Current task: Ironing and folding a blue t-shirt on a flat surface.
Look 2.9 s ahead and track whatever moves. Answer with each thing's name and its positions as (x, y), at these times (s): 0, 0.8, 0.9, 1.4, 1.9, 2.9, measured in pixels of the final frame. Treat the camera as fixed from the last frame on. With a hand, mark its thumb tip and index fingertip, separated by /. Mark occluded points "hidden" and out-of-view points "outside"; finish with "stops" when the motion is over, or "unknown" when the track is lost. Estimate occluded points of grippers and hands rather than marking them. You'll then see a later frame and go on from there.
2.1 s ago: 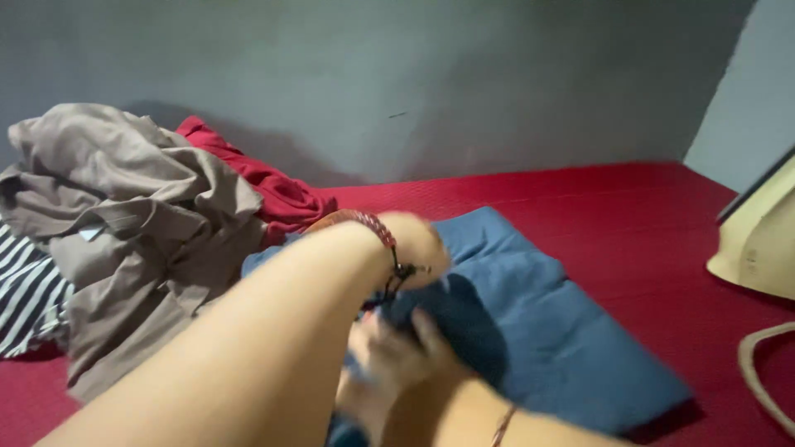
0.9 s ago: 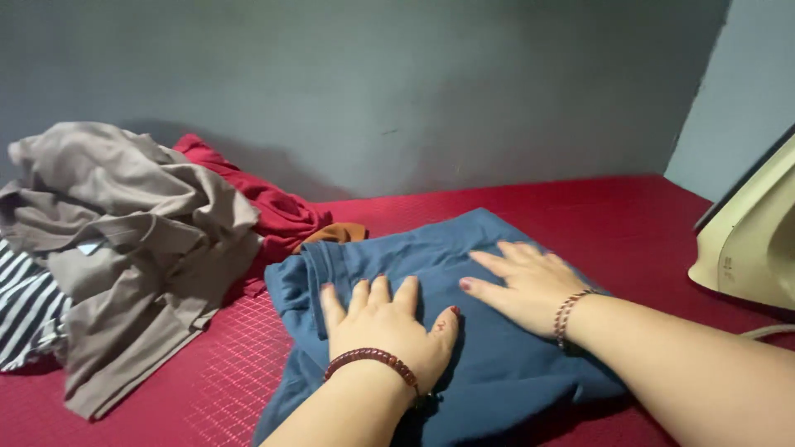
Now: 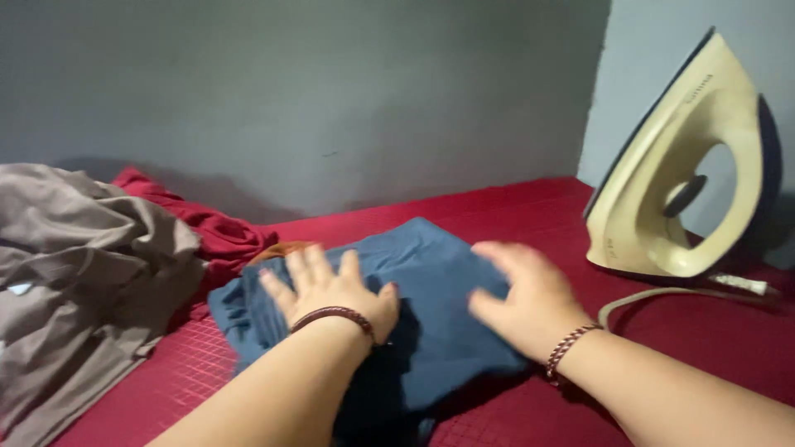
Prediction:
cream and purple iron: (671, 180) (605, 181) (566, 189) (432, 274) (465, 284) (422, 289)
left hand: (387, 291)/(337, 259) (336, 309)/(273, 282) (329, 310)/(268, 283) (284, 307)/(253, 291) (288, 299)/(244, 276) (229, 287)/(223, 289)
right hand: (473, 298)/(478, 249) (606, 131)/(635, 126) (548, 128)/(577, 99) (383, 244)/(382, 207) (405, 249)/(407, 220) (379, 230)/(380, 228)

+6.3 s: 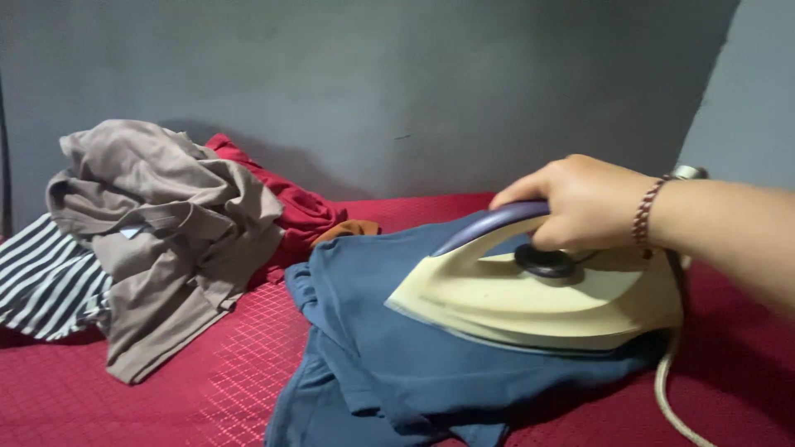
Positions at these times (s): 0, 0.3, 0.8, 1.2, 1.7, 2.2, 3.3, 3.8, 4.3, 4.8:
cream and purple iron: (537, 283) (538, 296) (429, 333) (537, 286) (427, 289) (536, 262) (538, 283) (527, 254) (575, 300) (528, 256)
left hand: (77, 142)/(90, 149) (246, 261)/(245, 262) (219, 292)/(216, 303) (246, 304)/(245, 309) (268, 306)/(262, 311) (378, 261)/(370, 244) (388, 292)/(361, 279) (390, 294)/(361, 277) (390, 295)/(361, 281) (389, 296)/(361, 284)
right hand: (538, 241)/(493, 223) (535, 255)/(494, 229) (422, 274)/(388, 256) (530, 230)/(504, 209) (427, 223)/(399, 205) (533, 206)/(511, 180) (532, 227)/(511, 202) (533, 201)/(508, 176) (566, 242)/(544, 219) (530, 203)/(512, 181)

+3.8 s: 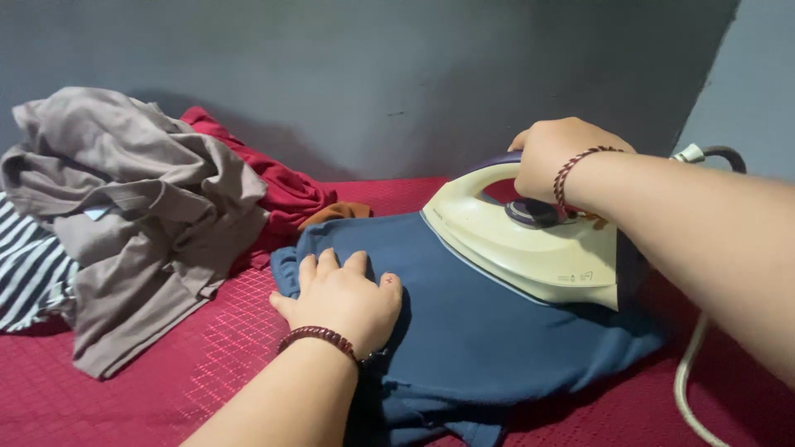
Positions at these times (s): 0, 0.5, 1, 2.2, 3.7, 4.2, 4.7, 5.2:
cream and purple iron: (532, 236) (584, 283) (532, 238) (556, 273) (525, 242) (556, 292) (514, 237) (578, 295)
left hand: (388, 277)/(357, 259) (388, 278)/(356, 263) (387, 280)/(357, 267) (384, 278)/(355, 270) (387, 283)/(355, 273) (387, 282)/(353, 272) (388, 285)/(353, 268) (388, 284)/(354, 275)
right hand: (540, 180)/(513, 153) (578, 223)/(552, 199) (536, 182)/(516, 159) (546, 214)/(530, 192) (532, 186)/(509, 159) (552, 227)/(532, 208) (520, 182)/(499, 155) (574, 233)/(550, 214)

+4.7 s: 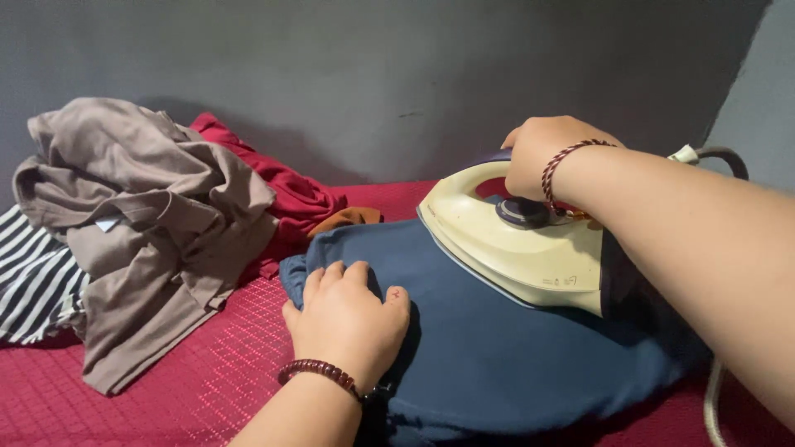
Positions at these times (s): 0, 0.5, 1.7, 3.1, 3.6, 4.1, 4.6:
cream and purple iron: (524, 238) (592, 300) (535, 249) (526, 268) (550, 243) (587, 269) (594, 264)
left hand: (394, 290)/(358, 272) (394, 288)/(359, 279) (385, 292)/(358, 281) (362, 275)/(330, 253) (397, 294)/(375, 270) (408, 299)/(385, 273) (415, 307)/(392, 274)
right hand: (530, 181)/(508, 154) (587, 235)/(562, 214) (537, 189)/(518, 167) (517, 206)/(487, 180) (552, 189)/(536, 159) (596, 203)/(571, 172) (601, 203)/(580, 169)

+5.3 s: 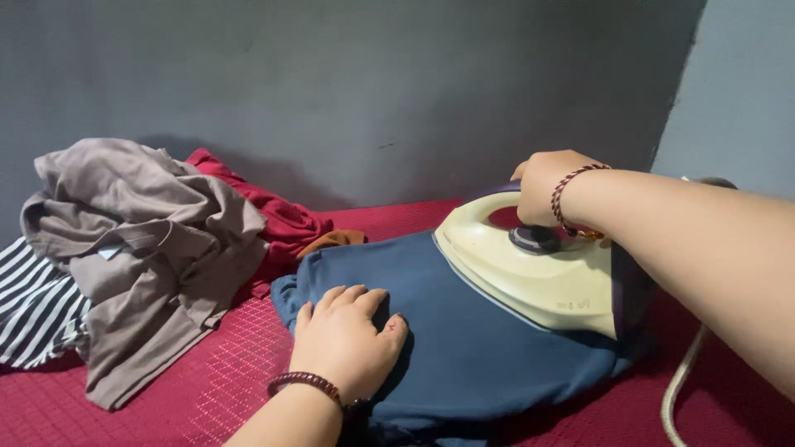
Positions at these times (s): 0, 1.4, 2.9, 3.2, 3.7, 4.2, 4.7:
blue t-shirt: (453, 341) (463, 321) (350, 356) (315, 377) stops
cream and purple iron: (537, 263) (648, 246) (446, 250) (379, 282) (379, 293) (343, 266) (384, 345)
left hand: (397, 319)/(380, 290) (504, 254)/(473, 249) (268, 323)/(271, 359) (253, 327)/(230, 312) (259, 333)/(236, 310) (200, 319)/(184, 307) (180, 318)/(183, 308)
right hand: (537, 208)/(516, 182) (696, 209)/(697, 159) (456, 197)/(438, 157) (364, 227)/(337, 207) (364, 242)/(341, 225) (326, 209)/(306, 196) (370, 285)/(335, 265)

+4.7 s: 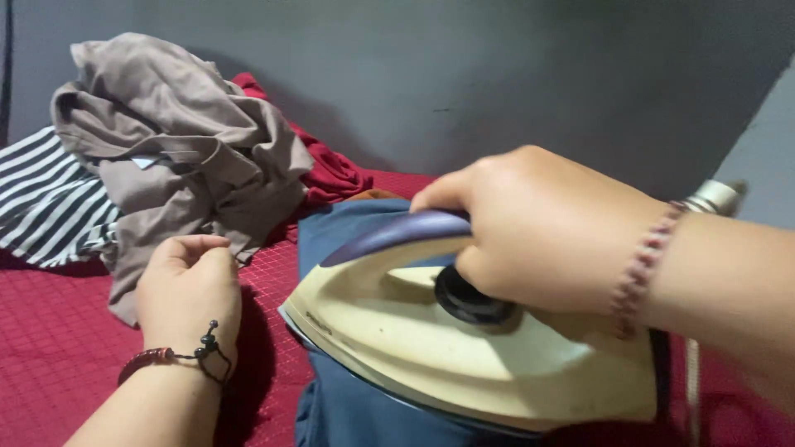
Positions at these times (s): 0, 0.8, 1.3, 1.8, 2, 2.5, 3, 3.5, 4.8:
cream and purple iron: (478, 329) (456, 352) (422, 320) (469, 244) (460, 239) (448, 267) (452, 240) (455, 276) (458, 249)
left hand: (224, 254)/(227, 244) (216, 259)/(217, 252) (209, 258)/(208, 250) (300, 267)/(274, 266) (311, 280)/(283, 275) (307, 282)/(285, 284) (311, 280)/(284, 283) (312, 282)/(287, 284) (299, 286)/(283, 281)
right hand: (479, 260)/(424, 229) (459, 277)/(398, 246) (423, 243)/(375, 203) (489, 181)/(454, 158) (474, 177)/(447, 159) (444, 204)/(413, 178) (462, 172)/(448, 151) (455, 207)/(426, 184) (478, 180)/(449, 152)

